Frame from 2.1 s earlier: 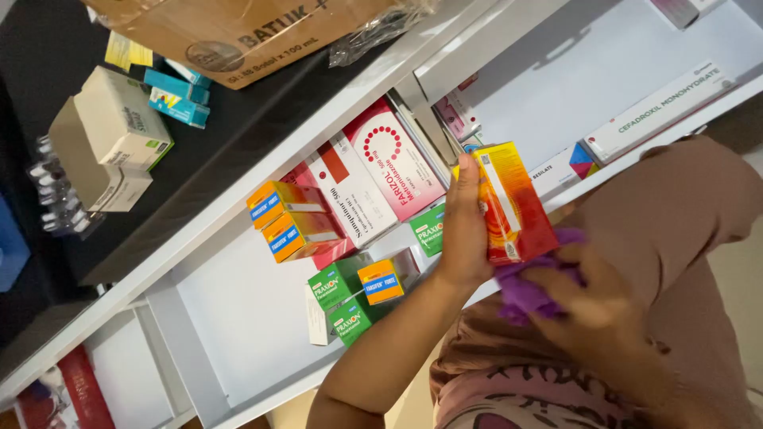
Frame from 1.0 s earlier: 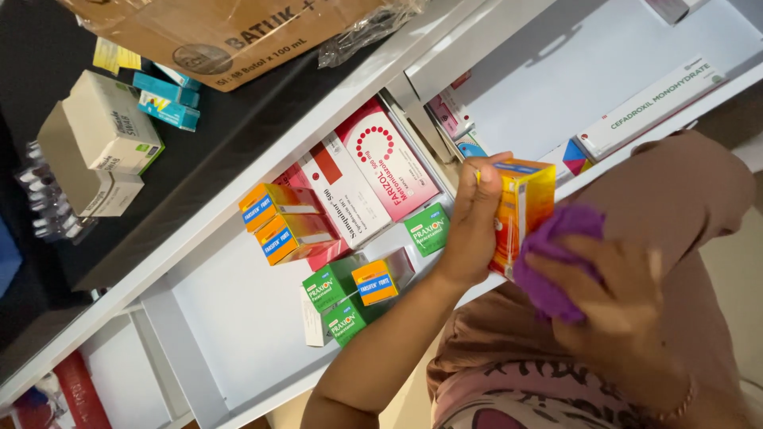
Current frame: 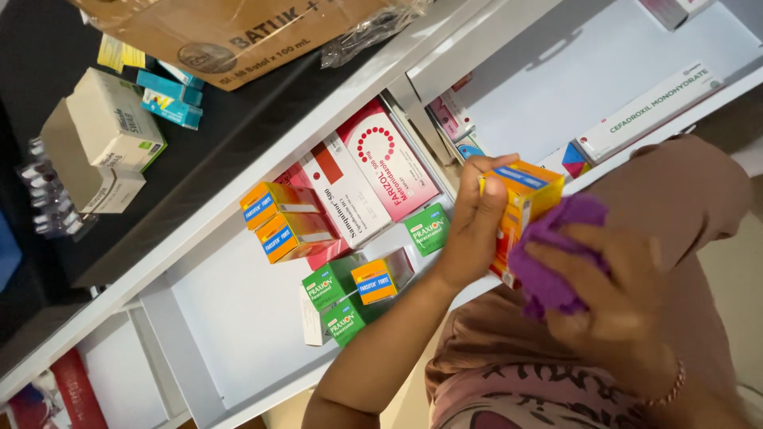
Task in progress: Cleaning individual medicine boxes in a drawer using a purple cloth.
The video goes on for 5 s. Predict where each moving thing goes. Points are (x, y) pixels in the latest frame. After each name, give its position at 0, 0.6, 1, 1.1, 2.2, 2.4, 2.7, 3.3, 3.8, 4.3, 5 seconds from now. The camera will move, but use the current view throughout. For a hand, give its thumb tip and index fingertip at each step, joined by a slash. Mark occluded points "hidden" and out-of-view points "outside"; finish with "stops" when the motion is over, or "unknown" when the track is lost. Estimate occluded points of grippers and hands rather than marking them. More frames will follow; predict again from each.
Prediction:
purple cloth: (557, 254) (598, 253) (550, 272) (551, 274) (566, 250) (554, 286) (564, 291) (557, 281) (586, 243) (602, 225) (558, 288)
orange Farsifen Forte box: (520, 220) (523, 228) (509, 211) (511, 213) (508, 223) (501, 217) (503, 217) (515, 226) (523, 232) (538, 228) (513, 230)
left hand: (495, 182)/(510, 170) (531, 223)/(520, 166) (489, 173)/(510, 138) (486, 175)/(513, 146) (486, 183)/(515, 161) (469, 177)/(496, 153) (459, 167)/(500, 148) (460, 177)/(529, 154) (520, 203)/(537, 159) (536, 201)/(559, 153) (493, 184)/(560, 169)
right hand: (540, 276)/(534, 249) (581, 267)/(605, 233) (529, 294)/(531, 271) (527, 302)/(527, 281) (547, 266)/(544, 228) (547, 317)/(536, 272) (548, 299)/(561, 266) (526, 292)/(539, 272) (566, 247)/(570, 215) (589, 241)/(586, 203) (530, 319)/(538, 280)

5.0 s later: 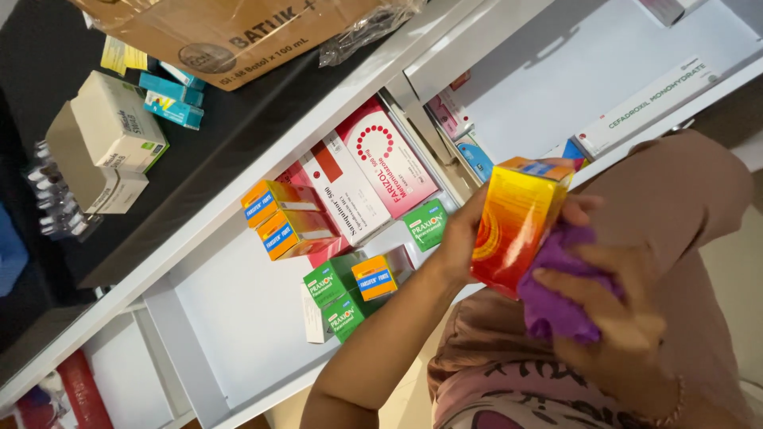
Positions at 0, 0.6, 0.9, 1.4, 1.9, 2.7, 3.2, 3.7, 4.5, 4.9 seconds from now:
purple cloth: (564, 284) (555, 281) (661, 241) (605, 230) (598, 211) (551, 262) (577, 240) (555, 229) (577, 259) (576, 242)
orange Farsifen Forte box: (520, 224) (506, 217) (534, 225) (532, 235) (514, 189) (553, 182) (550, 182) (530, 169) (542, 197) (533, 184)
left hand: (499, 177)/(567, 162) (469, 183)/(511, 175) (506, 206)/(547, 184) (524, 215)/(552, 195) (486, 179)/(500, 127) (568, 203)/(534, 169) (560, 207)/(522, 161) (534, 194)/(501, 152) (526, 191)/(539, 169) (513, 181)/(518, 152)
right hand: (535, 315)/(544, 274) (541, 287)/(541, 260) (673, 304)/(638, 233) (602, 256)/(571, 201) (588, 236)/(588, 191) (534, 257)/(544, 224) (582, 235)/(616, 175) (541, 234)/(543, 138) (559, 230)/(568, 191) (551, 211)/(545, 163)

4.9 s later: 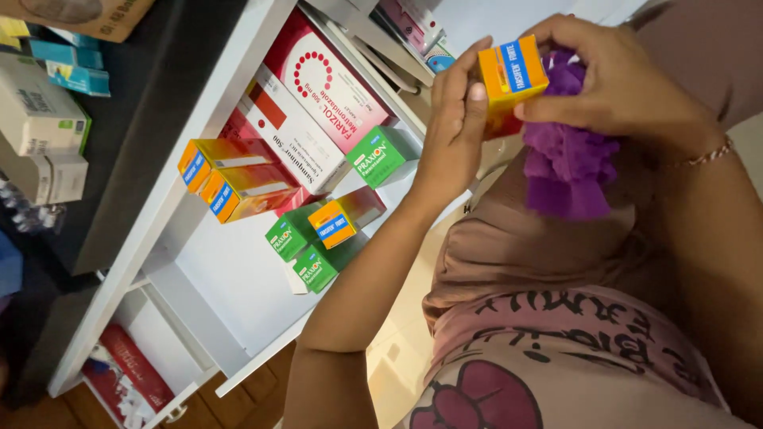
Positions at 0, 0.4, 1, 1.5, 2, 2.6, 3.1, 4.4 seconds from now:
purple cloth: (569, 149) (532, 44) (461, 25) (463, 31) (526, 84) (538, 145) (540, 153) (470, 138)
orange Farsifen Forte box: (510, 83) (475, 7) hidden hidden outside stops
green Praxion box: (381, 156) (381, 156) (381, 156) (381, 156) (381, 156) (381, 156) (395, 151) (438, 158)
left hand: (480, 87)/(485, 44) (547, 126)/(541, 74) (536, 143)/(531, 115) (540, 148)/(534, 127) (541, 155)/(539, 133) (440, 187)/(350, 107) (414, 176)/(369, 136) (456, 160)/(418, 132)
right hand: (535, 115)/(524, 50) (493, 1)/outside outside (439, 5)/outside (486, 62)/(488, 51) (516, 117)/(536, 106) (527, 127)/(546, 112) (441, 134)/(436, 110)

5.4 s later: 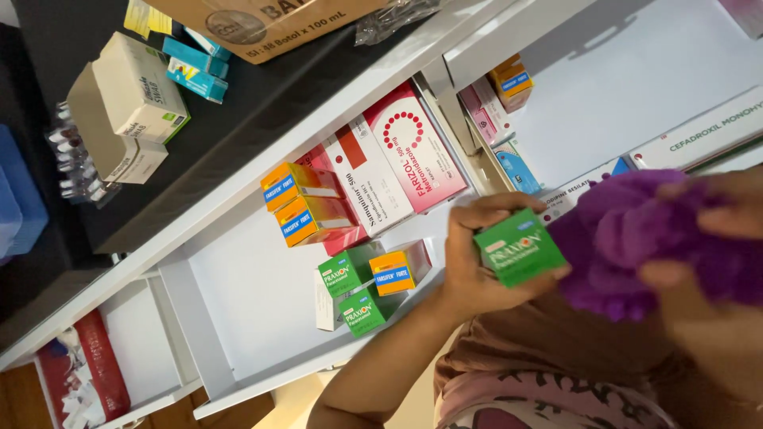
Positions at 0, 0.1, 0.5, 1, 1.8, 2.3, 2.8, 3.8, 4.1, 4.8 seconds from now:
purple cloth: (650, 244) (606, 246) (578, 259) (544, 260) (570, 291) (576, 285) (547, 237) (558, 283) (563, 285) (573, 312)
green Praxion box: (520, 248) (525, 249) (526, 244) (487, 230) (501, 239) (505, 227) (513, 231) (502, 227) (503, 226) (507, 244)
left hand: (558, 273)/(501, 218) (561, 280)/(515, 224) (560, 275)/(523, 215) (505, 242)/(496, 189) (475, 204)/(500, 183) (454, 177)/(518, 179) (474, 192)/(500, 182) (460, 179)/(527, 193) (457, 178)/(526, 192) (467, 190)/(545, 188)
right hand: (650, 250)/(719, 207) (550, 298)/(594, 243) (566, 269)/(569, 229) (535, 269)/(530, 242) (566, 318)/(548, 282) (556, 287)/(568, 251) (532, 238)/(530, 213) (535, 321)/(524, 299) (529, 306)/(530, 296) (544, 330)/(549, 298)

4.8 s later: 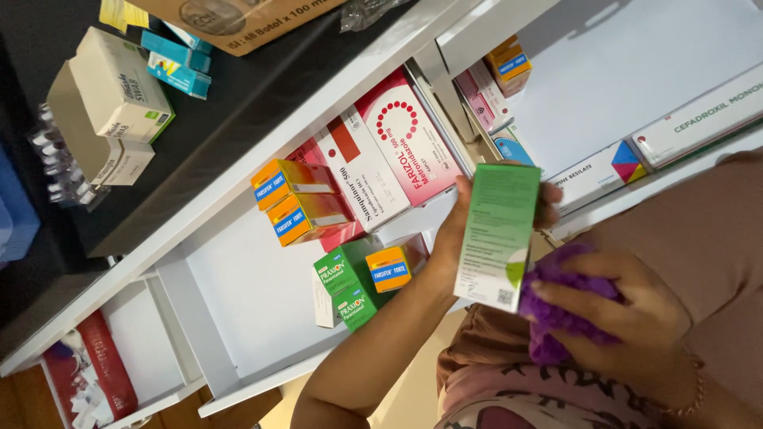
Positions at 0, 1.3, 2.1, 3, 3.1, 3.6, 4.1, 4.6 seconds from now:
purple cloth: (566, 304) (577, 310) (563, 298) (581, 278) (617, 237) (591, 295) (582, 241) (557, 279)
green Praxion box: (497, 236) (518, 232) (495, 218) (563, 215) (552, 220) (530, 220) (526, 225) (519, 210)
left hand: (453, 182)/(534, 176) (465, 179)/(508, 166) (453, 182)/(485, 141) (534, 214)/(533, 189) (530, 213)/(526, 190) (527, 214)/(502, 158) (523, 210)/(516, 167) (524, 211)/(504, 165)
right hand: (538, 323)/(541, 291) (550, 341)/(532, 303) (547, 297)/(548, 256) (554, 281)/(555, 251) (559, 263)/(577, 223) (572, 305)/(577, 264) (559, 247)/(563, 208) (534, 281)/(527, 258)

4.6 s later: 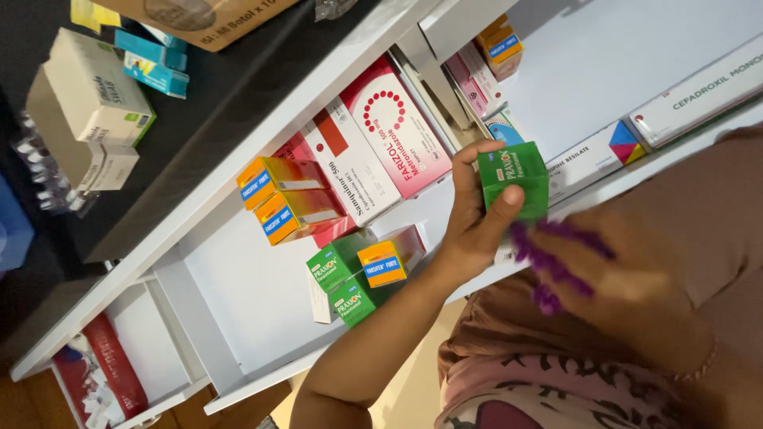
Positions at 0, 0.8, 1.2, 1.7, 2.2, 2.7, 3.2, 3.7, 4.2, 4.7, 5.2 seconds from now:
purple cloth: (557, 260) (600, 250) (573, 263) (613, 270) (671, 104) (603, 62) (579, 68) (595, 132) (446, 192) (459, 187) (682, 233)
green Praxion box: (515, 191) (524, 196) (504, 196) (556, 196) (645, 28) hidden hidden hidden hidden (495, 1) (495, 1)
orange Farsifen Forte box: (389, 259) (389, 259) (389, 259) (389, 259) (389, 259) (389, 259) (389, 259) (389, 259) (389, 242) (403, 236) (637, 128)
left hand: (519, 192)/(498, 145) (529, 211)/(507, 161) (491, 190)/(497, 139) (563, 242)/(523, 139) (576, 276)/(594, 216) (581, 278)/(603, 243) (584, 276)/(603, 247) (596, 271)/(602, 246) (563, 271)/(570, 245) (559, 271)/(569, 235) (534, 221)/(501, 161)
right hand: (533, 263)/(525, 240) (568, 251)/(600, 217) (549, 259)/(559, 218) (561, 258)/(575, 180) (631, 62)/(640, 14) (600, 14)/outside (577, 35)/outside (545, 127)/(535, 121) (391, 260)/(365, 238) (403, 253)/(380, 221) (645, 179)/(642, 119)

